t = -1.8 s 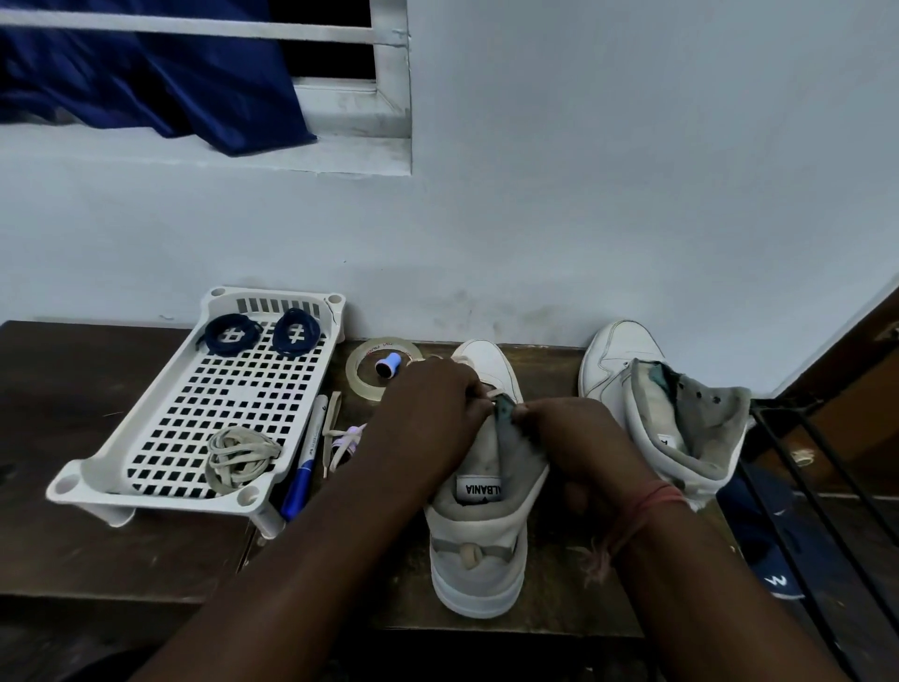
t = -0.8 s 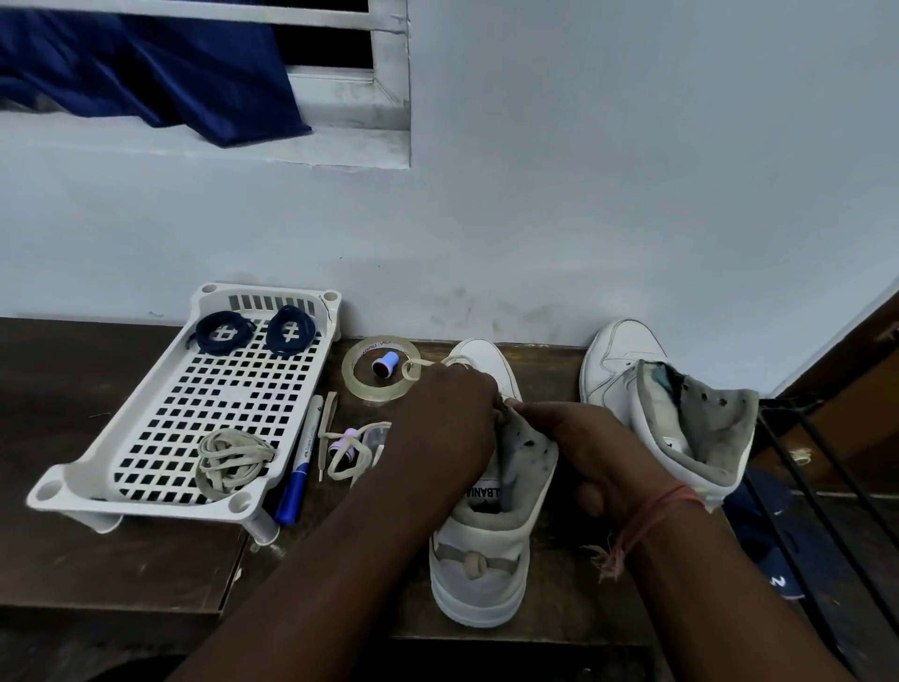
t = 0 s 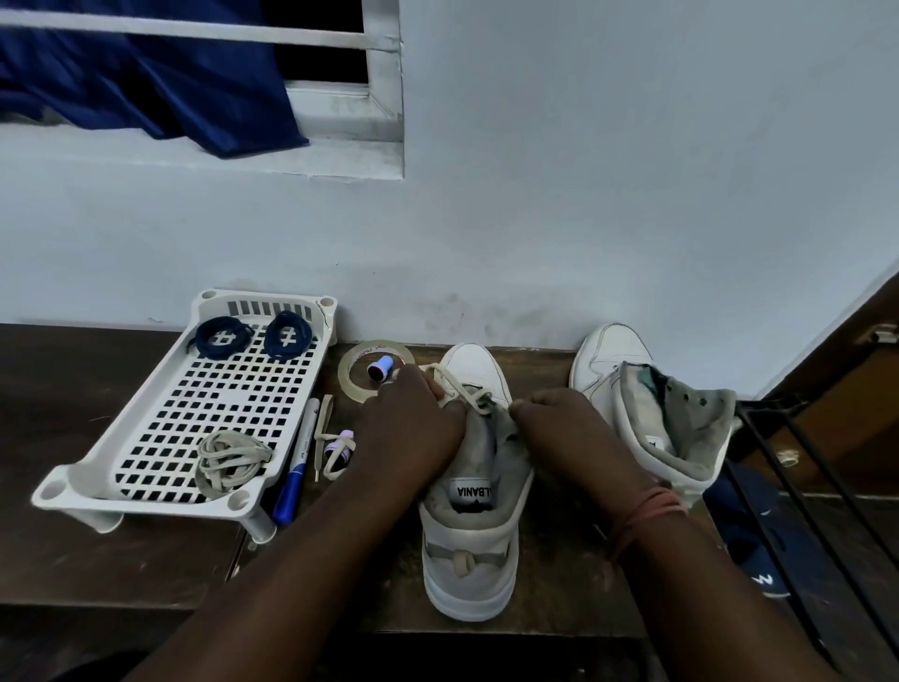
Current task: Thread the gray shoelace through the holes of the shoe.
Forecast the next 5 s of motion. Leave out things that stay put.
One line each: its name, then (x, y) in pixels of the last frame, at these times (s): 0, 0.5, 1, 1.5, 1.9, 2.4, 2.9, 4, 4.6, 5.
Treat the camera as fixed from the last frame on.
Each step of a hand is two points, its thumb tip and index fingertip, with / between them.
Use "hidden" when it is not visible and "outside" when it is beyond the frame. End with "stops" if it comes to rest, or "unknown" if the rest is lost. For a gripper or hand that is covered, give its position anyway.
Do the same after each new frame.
gray shoelace: (466, 392) (492, 390) (522, 381) (468, 396) (473, 401) (472, 400) (528, 416) (460, 361) (511, 358) (506, 351)
left hand: (457, 399)/(438, 397) (454, 399)/(441, 407) (451, 397)/(439, 405) (428, 372)/(408, 374) (422, 395)/(406, 384) (427, 383)/(403, 403) (472, 362)/(480, 365) (426, 321)/(428, 325) (500, 323)/(513, 333) (464, 350)/(469, 362)
right hand: (514, 406)/(517, 437) (549, 329)/(571, 329) (612, 281)/(602, 341) (506, 397)/(510, 429) (518, 398)/(516, 416) (527, 390)/(537, 430) (538, 370)/(540, 392) (457, 426)/(478, 432) (551, 318)/(533, 344) (596, 314)/(571, 332)

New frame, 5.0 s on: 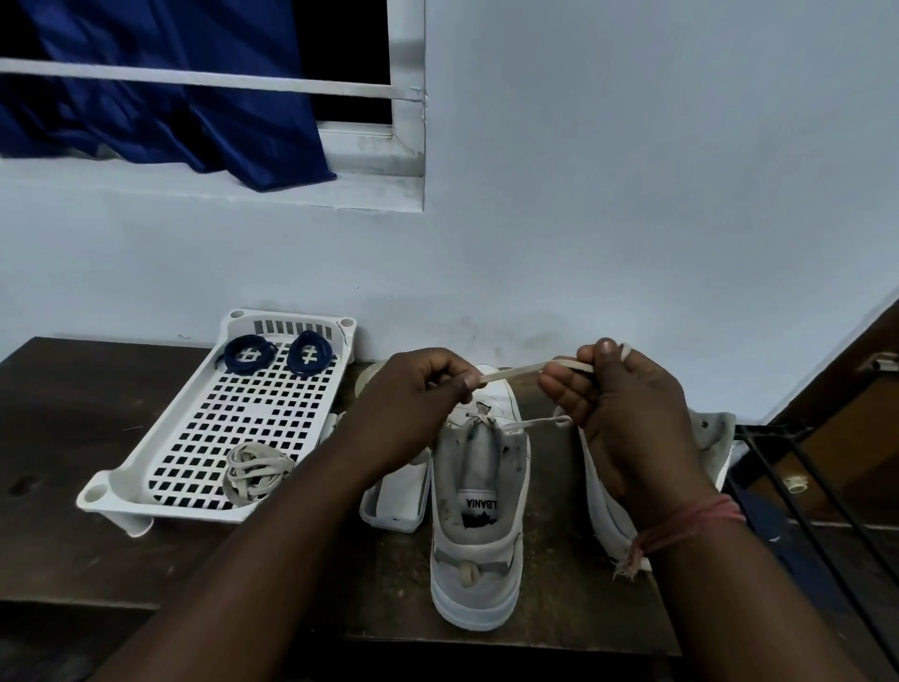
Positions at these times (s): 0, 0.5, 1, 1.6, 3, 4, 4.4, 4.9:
gray shoelace: (517, 373) (504, 397) (496, 408) (470, 421) (440, 410) (454, 419) (430, 415) (466, 414)
left hand: (477, 371)/(483, 383) (442, 372)/(463, 356) (494, 424)/(468, 429) (451, 442)/(452, 448) (370, 356)/(374, 350) (444, 388)/(427, 418) (418, 347)/(420, 386) (446, 391)/(419, 424)
right hand: (601, 340)/(578, 356) (559, 367)/(588, 381) (522, 380)/(512, 382) (492, 427)/(481, 428) (506, 445)/(524, 433) (503, 443)/(518, 433) stops

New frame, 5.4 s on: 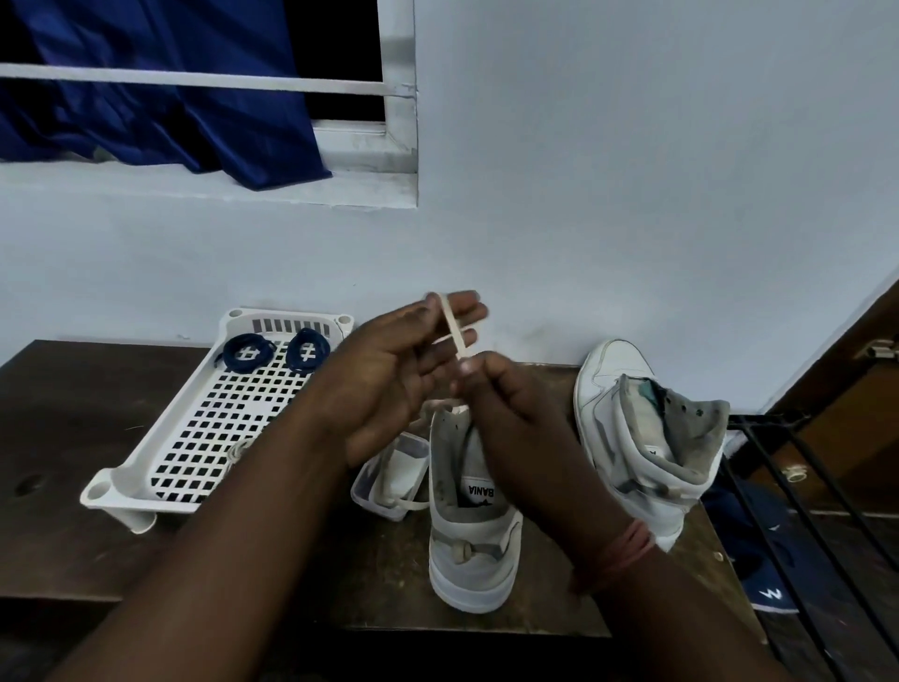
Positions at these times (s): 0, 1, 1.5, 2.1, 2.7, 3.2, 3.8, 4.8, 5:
gray shoelace: (455, 335) (490, 371) (465, 356) (507, 380) (503, 410) (500, 407) (534, 402) (486, 407) (518, 406)
left hand: (437, 301)/(472, 305) (473, 357)/(484, 354) (412, 329)/(419, 337) (492, 370)/(496, 376) (500, 418)/(497, 423) (501, 415)/(496, 422) (465, 409)/(446, 404) (442, 413)/(446, 426) (437, 416)/(437, 433)
right hand: (462, 366)/(445, 393) (507, 371)/(500, 378) (523, 377)/(510, 380) (486, 412)/(505, 431) (523, 440)/(517, 439) (512, 439)/(495, 440) (658, 320)/(647, 311) (519, 393)/(535, 447) (584, 316)/(593, 379)

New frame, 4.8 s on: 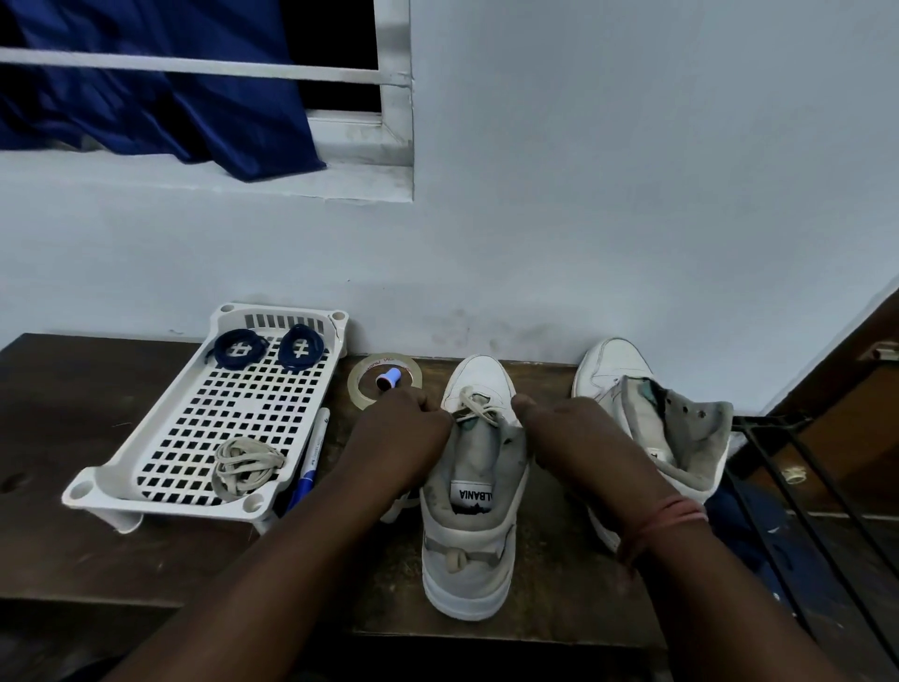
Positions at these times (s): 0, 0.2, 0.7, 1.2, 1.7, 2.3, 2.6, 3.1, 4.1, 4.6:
gray shoelace: (480, 408) (513, 408) (480, 409) (475, 408) (473, 407) (537, 453) (466, 415) (460, 417) (470, 409) (446, 417)
left hand: (436, 413)/(439, 426) (430, 416)/(430, 434) (450, 388)/(443, 418) (434, 398)/(425, 407) (420, 391)/(411, 404) (469, 407)/(452, 425) (459, 425)/(423, 407) (439, 433)/(443, 437) (427, 419)/(431, 429) (421, 423)/(403, 450)
right hand: (515, 394)/(530, 450) (582, 315)/(590, 381) (517, 437)/(505, 423) (516, 410)/(537, 441) (525, 415)/(546, 442) (561, 387)/(540, 374) (473, 385)/(484, 380) (471, 428)/(450, 422) (477, 432)/(493, 405) (488, 431)/(503, 417)

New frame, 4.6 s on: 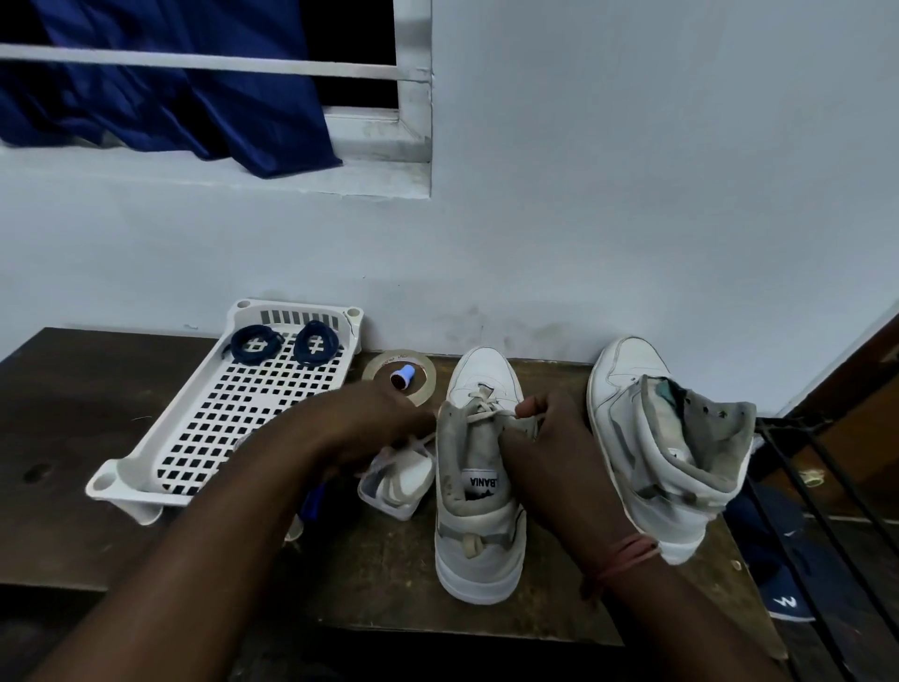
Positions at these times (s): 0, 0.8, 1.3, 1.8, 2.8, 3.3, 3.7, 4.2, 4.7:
gray shoelace: (464, 415) (432, 386) (472, 408) (443, 386) (488, 378) (484, 375) (500, 400) stops
left hand: (439, 421)/(420, 447) (407, 319)/(403, 343) (431, 391)/(405, 399) (432, 336)/(424, 378) (485, 355)/(489, 344) (497, 375)/(498, 336) (495, 381)/(495, 389) (496, 414)/(494, 425) (498, 413)/(497, 433)
right hand: (505, 430)/(520, 416) (514, 431)/(523, 416) (499, 428)/(521, 407) (500, 408)/(514, 405) (526, 370)/(496, 369) (526, 383)/(501, 373) (488, 412)/(503, 447) (518, 436)/(514, 445) (525, 430)/(505, 432)

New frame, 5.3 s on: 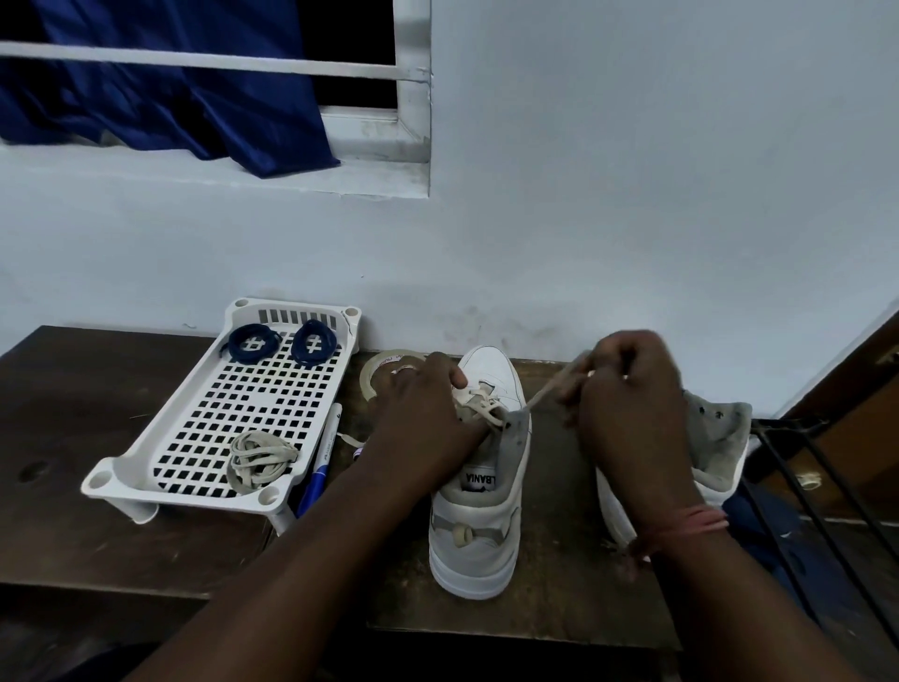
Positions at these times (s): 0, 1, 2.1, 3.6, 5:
gray shoelace: (523, 404) (488, 405) (484, 403) (465, 404) (436, 421)
left hand: (490, 418)/(462, 382) (482, 398)/(445, 379) (439, 411)/(426, 403) (451, 413)/(443, 404) (442, 397)/(455, 415)
right hand: (611, 353)/(595, 357) (522, 391)/(534, 446) (516, 420)/(528, 446) (486, 402)/(450, 386) (481, 424)/(457, 420)

